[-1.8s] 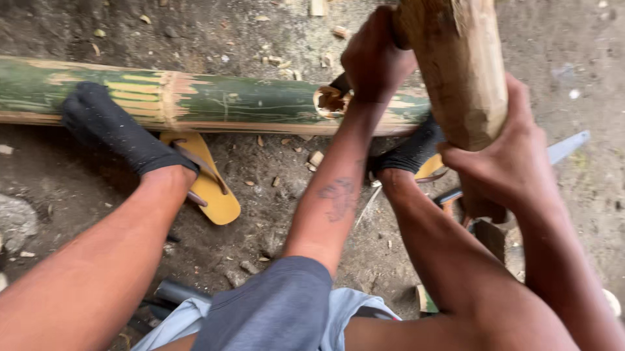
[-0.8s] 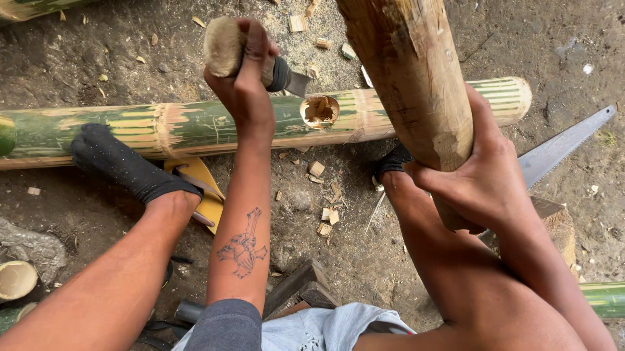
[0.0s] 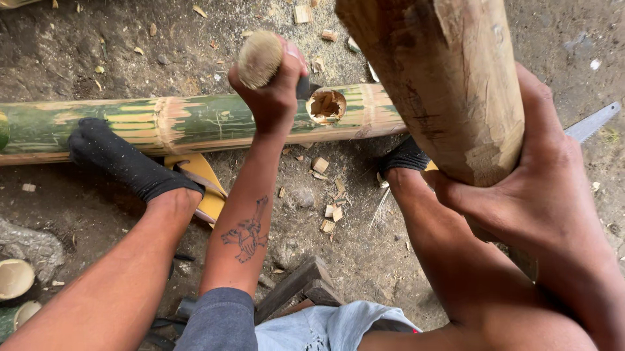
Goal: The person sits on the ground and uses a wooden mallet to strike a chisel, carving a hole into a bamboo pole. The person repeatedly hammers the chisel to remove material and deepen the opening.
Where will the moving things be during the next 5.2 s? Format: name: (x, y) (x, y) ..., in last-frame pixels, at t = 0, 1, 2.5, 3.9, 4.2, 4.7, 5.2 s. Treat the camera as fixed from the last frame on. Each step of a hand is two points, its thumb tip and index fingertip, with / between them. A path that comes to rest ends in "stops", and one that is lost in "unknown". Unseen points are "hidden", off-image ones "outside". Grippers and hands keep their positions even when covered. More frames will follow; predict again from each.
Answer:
thick wooden log mallet: (444, 88) (395, 82) (344, 57) (513, 103) (493, 101) (421, 92) (432, 87)
wooden-handled chisel: (278, 73) (289, 70) (302, 70) (298, 56) (287, 57) (306, 83) (291, 59)
left hand: (293, 53)/(291, 50) (315, 62)/(293, 51) (345, 52)/(342, 40) (309, 23)/(311, 24) (296, 30)/(297, 31) (324, 54)/(315, 45) (303, 35)/(303, 36)
right hand: (438, 180)/(497, 63) (425, 183)/(464, 42) (402, 156)/(437, 51) (452, 163)/(548, 48) (438, 170)/(529, 42) (418, 169)/(477, 37) (411, 166)/(472, 31)

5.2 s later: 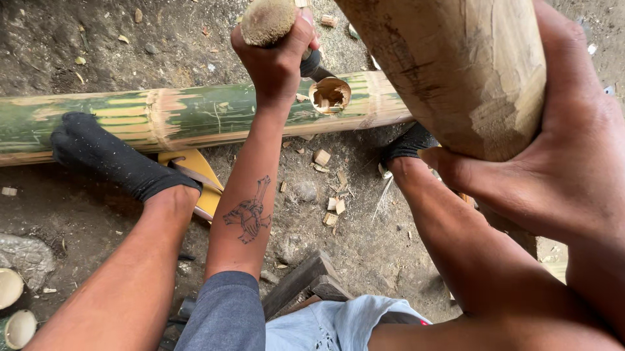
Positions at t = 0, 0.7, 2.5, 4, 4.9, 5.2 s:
thick wooden log mallet: (454, 68) (452, 54) (521, 98) (432, 48) (458, 74) (481, 63)
wooden-handled chisel: (291, 47) (303, 38) hidden (339, 36) (309, 52) (322, 47)
left hand: (304, 20)/(303, 21) (326, 22)/(324, 23) unknown
right hand: (431, 156)/(502, 2) (427, 134)/outside (469, 154)/(570, 51) (451, 136)/(492, 42) (442, 162)/(520, 44) (457, 166)/(563, 28)

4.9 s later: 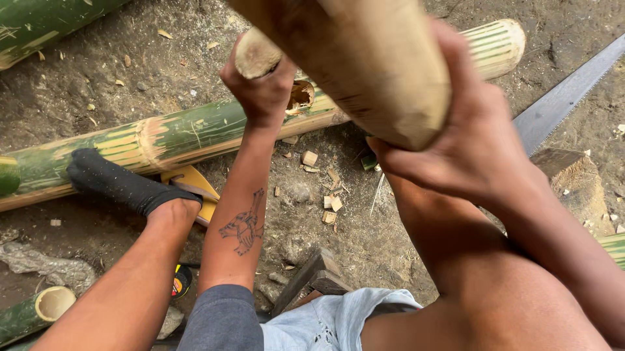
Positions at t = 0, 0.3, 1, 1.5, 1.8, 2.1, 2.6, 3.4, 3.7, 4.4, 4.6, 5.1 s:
thick wooden log mallet: (366, 59) (358, 47) (399, 55) (390, 60) (327, 58) (298, 51) (350, 61) (354, 34) (374, 25) (401, 19) (388, 31) (368, 44)
wooden-handled chisel: (268, 66) (280, 60) (253, 53) (271, 71) (267, 75) (277, 79) (291, 84) (250, 37) (286, 26) (284, 23) (288, 37) (302, 62)
left hand: (287, 40)/(279, 39) (291, 31)/(288, 29) (270, 36)/(270, 43) (283, 49)/(275, 42) (302, 50)/(282, 38) (297, 47)/(291, 54) (310, 78)/(304, 68) (265, 10)/outside outside outside (308, 11)/(298, 3) (317, 31)/(310, 23)
right hand: (381, 140)/(407, 21) (377, 141)/(407, 2) (391, 127)/(432, 17) (379, 129)/(417, 5) (375, 145)/(393, 33) (370, 139)/(363, 44) (373, 146)/(394, 36) (372, 115)/(393, 48) (373, 98)/(397, 33) (391, 104)/(421, 7) (414, 116)/(433, 9) (416, 112)/(444, 20)

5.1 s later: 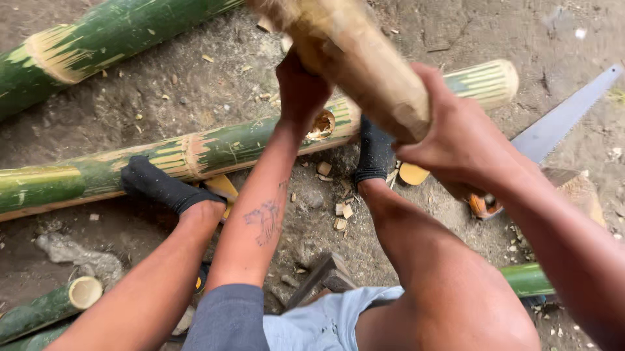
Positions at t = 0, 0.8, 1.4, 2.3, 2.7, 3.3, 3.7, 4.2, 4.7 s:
thick wooden log mallet: (366, 73) (471, 66) (382, 82) (352, 61) (455, 50) (382, 78) (544, 64) (450, 106) (396, 80)
wooden-handled chisel: (311, 82) (303, 81) (288, 81) (285, 80) (298, 91) (311, 83) (312, 81) (309, 92) (281, 71)
left hand: (325, 56)/(318, 49) (318, 73)/(313, 74) (303, 54)/(292, 54) (301, 60)/(295, 56) (314, 72)/(305, 71) (326, 70)/(316, 67) (332, 76)/(323, 68) (342, 60)/(315, 52) (286, 43)/(285, 34)
right hand: (406, 131)/(430, 56) (436, 150)/(476, 65) (410, 178)/(437, 96) (398, 143)/(415, 48) (418, 134)/(451, 8) (427, 145)/(440, 97) (411, 169)/(422, 83) (428, 191)/(470, 125) (399, 165)/(430, 105)

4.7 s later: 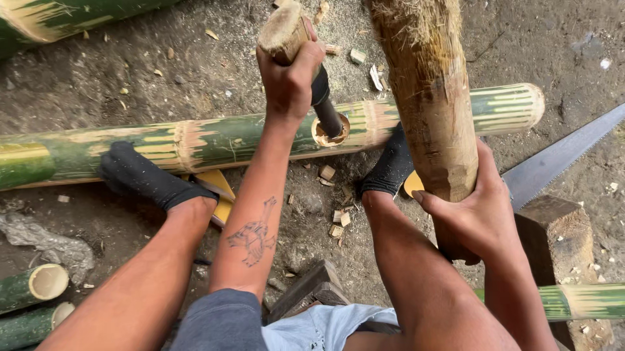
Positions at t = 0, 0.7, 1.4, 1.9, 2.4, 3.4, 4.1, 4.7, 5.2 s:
thick wooden log mallet: (432, 102) (433, 104) (503, 98) (418, 88) (428, 93) (515, 134) (456, 115) (498, 137) (466, 129)
wooden-handled chisel: (307, 73) (317, 64) (335, 83) (327, 92) (323, 99) (336, 70) (346, 84) (334, 83) (327, 79)
left hand: (317, 43)/(317, 33) (325, 17)/(320, 22) (354, 66)/(344, 49) (342, 71)/(337, 64) (341, 81)/(333, 72) (359, 55)/(359, 53) (367, 65)/(370, 66) (351, 59)/(349, 62) (339, 47)/(339, 57)
right hand: (422, 194)/(463, 135) (423, 187)/(463, 126) (490, 173)/(541, 60) (483, 197)/(504, 79) (474, 197)/(507, 83) (475, 224)/(549, 139) (465, 195)/(526, 90) (473, 208)/(556, 101) (473, 208)/(536, 102)

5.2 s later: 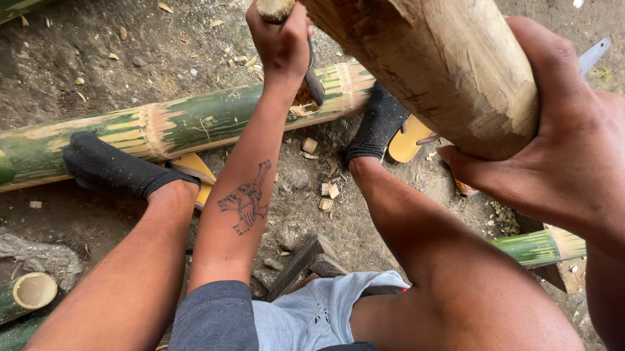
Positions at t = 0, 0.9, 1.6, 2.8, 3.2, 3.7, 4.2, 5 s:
thick wooden log mallet: (439, 68) (530, 68) (389, 54) (559, 90) (393, 80) (451, 66) (463, 62) (512, 68)
wooden-handled chisel: (293, 47) (289, 50) (302, 56) (313, 72) (301, 95) (320, 43) (324, 48) (336, 65)
left hand: (302, 10)/(303, 20) (298, 23)/(303, 26) (316, 26)/(310, 38) (331, 67)/(328, 62) (321, 78)/(320, 72) (348, 37)/(344, 23) (347, 46)/(346, 30) (358, 67)/(358, 49)
right hand: (454, 154)/(508, 24) (460, 147)/(517, 13) (448, 137)/(470, 10) (470, 168)/(523, 14) (436, 194)/(473, 114) (435, 158)/(485, 76) (447, 152)/(500, 51) (440, 146)/(482, 26)

